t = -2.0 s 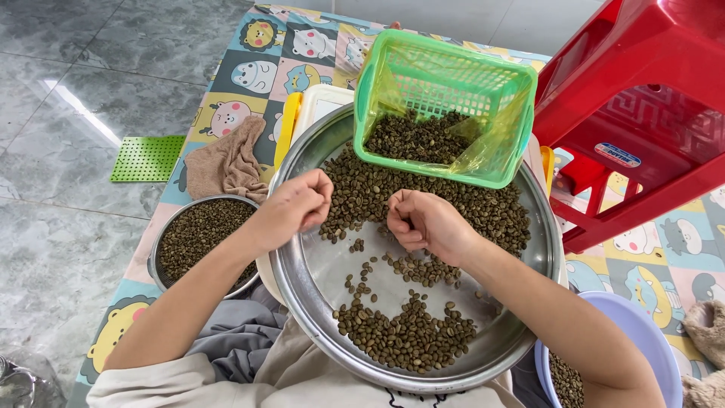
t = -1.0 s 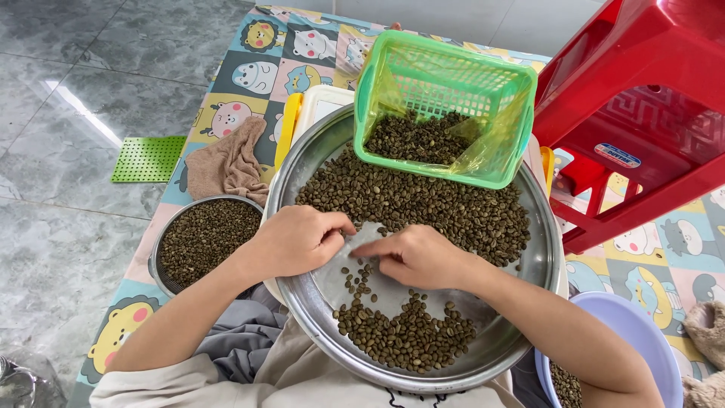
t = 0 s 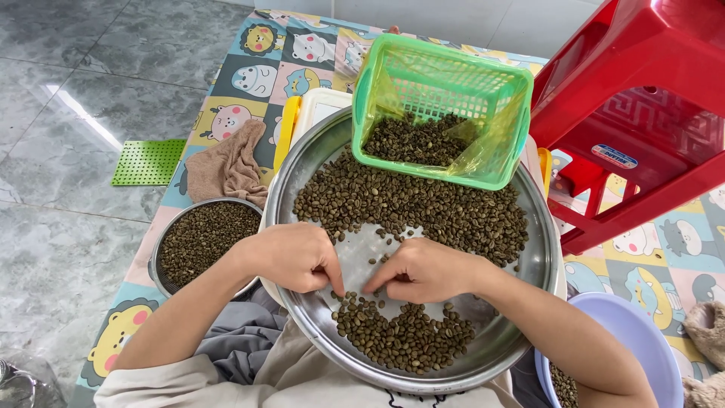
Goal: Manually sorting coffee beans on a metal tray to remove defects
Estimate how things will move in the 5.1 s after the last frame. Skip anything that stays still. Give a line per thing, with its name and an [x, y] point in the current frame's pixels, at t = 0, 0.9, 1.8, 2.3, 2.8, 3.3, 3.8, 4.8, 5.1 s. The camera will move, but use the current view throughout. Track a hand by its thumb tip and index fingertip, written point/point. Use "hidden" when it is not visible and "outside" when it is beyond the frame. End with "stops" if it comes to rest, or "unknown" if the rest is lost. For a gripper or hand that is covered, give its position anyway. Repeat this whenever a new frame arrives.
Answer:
small cluster of coffee beans: hidden hidden [431, 294] [427, 311] [427, 311] [427, 311] [427, 311] hidden hidden
left hand: [322, 274]/[339, 294] [333, 293]/[338, 297] [333, 290]/[348, 296] stops
right hand: [392, 280]/[370, 292] [375, 285]/[383, 280] [399, 247]/[422, 252] [410, 266]/[427, 272] [424, 269]/[439, 273] [430, 257]/[454, 263] [439, 267]/[448, 270] [457, 302]/[444, 289] [465, 322]/[455, 310]

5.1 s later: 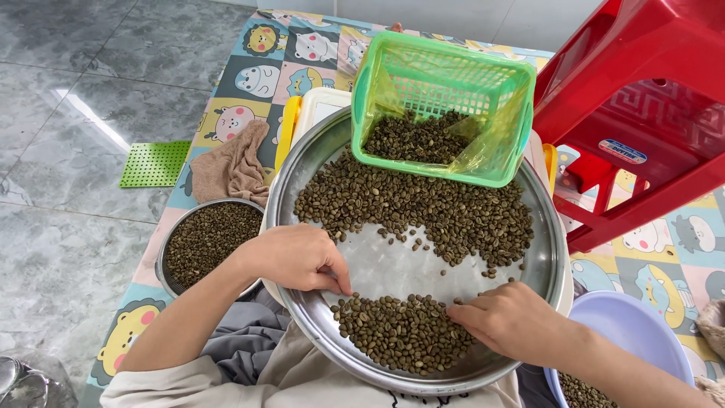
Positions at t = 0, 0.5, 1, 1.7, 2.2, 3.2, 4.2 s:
left hand: [334, 287]/[345, 291] [333, 285]/[345, 290] [333, 287]/[344, 296] [333, 286]/[343, 289] [332, 284]/[344, 289] [331, 285]/[343, 290] [437, 157]/[434, 162]
right hand: [466, 321]/[456, 309] [471, 307]/[460, 292] [492, 264]/[477, 266] [457, 322]/[446, 308] [460, 314]/[446, 310] [485, 284]/[480, 266] [478, 173]/[478, 166]

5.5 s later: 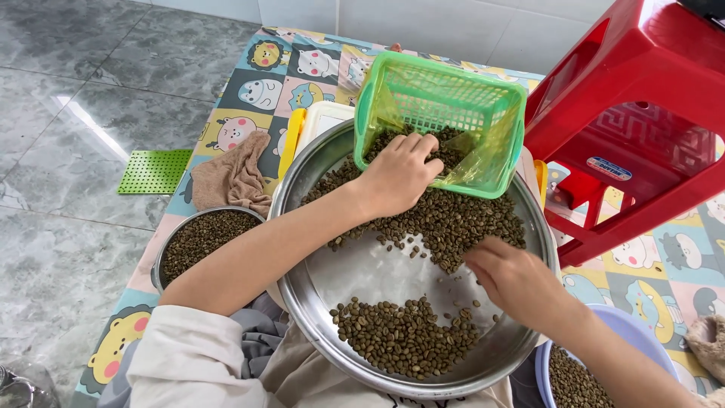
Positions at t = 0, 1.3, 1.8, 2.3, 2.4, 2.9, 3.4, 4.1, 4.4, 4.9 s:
left hand: [433, 181]/[426, 178] [444, 292]/[438, 285] [456, 281]/[445, 285] [465, 283]/[454, 284] [463, 277]/[454, 280] [422, 136]/[423, 136] [390, 132]/[387, 129] [437, 226]/[437, 232] [440, 245]/[433, 250] [439, 253]/[437, 247]
right hand: [480, 247]/[471, 237] [472, 294]/[466, 283] [479, 238]/[477, 232] [451, 124]/[441, 105] [453, 121]/[440, 106] [449, 131]/[451, 128] [451, 138]/[444, 136] [449, 160]/[454, 163] [457, 205]/[458, 208] [454, 264]/[453, 258]

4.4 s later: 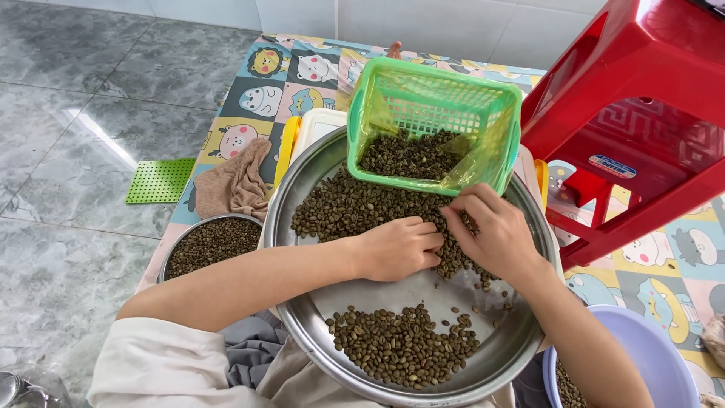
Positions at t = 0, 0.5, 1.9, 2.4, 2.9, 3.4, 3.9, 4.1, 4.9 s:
left hand: [436, 250]/[430, 255] [436, 257]/[435, 251] [431, 257]/[431, 256] [435, 220]/[433, 226] [410, 225]/[420, 235] [418, 208]/[407, 221] [428, 237]/[423, 243] [426, 227]/[428, 245] [434, 225]/[411, 247]
right hand: [452, 209]/[454, 211] [452, 268]/[450, 262] [449, 268]/[450, 268] [451, 265]/[444, 267] [449, 265]/[442, 269] [443, 266]/[438, 269] [437, 271]/[437, 271] [452, 253]/[446, 253] [463, 287]/[452, 266]

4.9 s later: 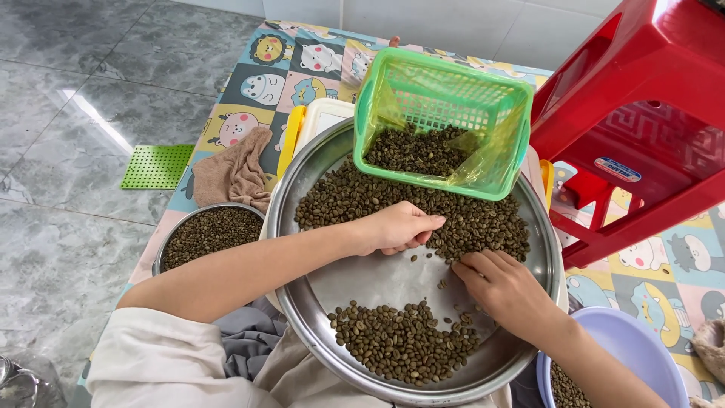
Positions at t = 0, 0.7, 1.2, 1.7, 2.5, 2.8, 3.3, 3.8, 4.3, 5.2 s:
left hand: [442, 221]/[418, 243] [445, 251]/[435, 278] [454, 263]/[439, 290] [440, 218]/[432, 244] [449, 249]/[448, 253] [445, 244]/[444, 249] [431, 237]/[422, 242] [443, 208]/[435, 226] [435, 204]/[437, 223] [439, 234]/[446, 239]
right hand: [469, 284]/[457, 263] [488, 256]/[477, 258] [485, 278]/[472, 265] [481, 254]/[473, 250] [496, 246]/[487, 246] [478, 262]/[463, 261] [470, 256]/[468, 252] [509, 224]/[505, 223] [488, 248]/[473, 239] [469, 253]/[460, 247]

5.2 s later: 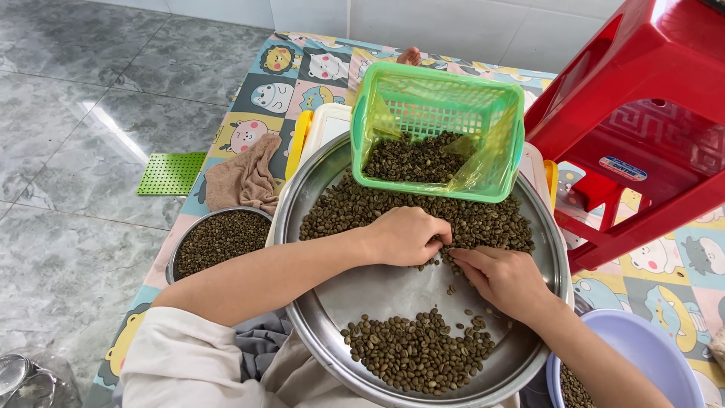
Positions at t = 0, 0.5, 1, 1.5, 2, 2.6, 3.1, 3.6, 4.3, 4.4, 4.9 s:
left hand: [434, 240]/[441, 245] [429, 241]/[427, 243] [435, 244]/[429, 245] [427, 222]/[436, 237] [431, 245]/[434, 255] [436, 258]/[436, 259] [435, 256]/[433, 257] [436, 256]/[433, 257] [448, 296]/[442, 288] [447, 291]/[440, 285] [444, 224]/[437, 248]
right hand: [465, 260]/[456, 254] [460, 264]/[450, 256] [480, 253]/[469, 247] [473, 266]/[457, 258] [466, 264]/[459, 259] [514, 235]/[507, 234] [486, 264]/[473, 259] [474, 275]/[459, 265] [502, 245]/[498, 240] [501, 247]/[493, 238] [496, 285]/[492, 274]

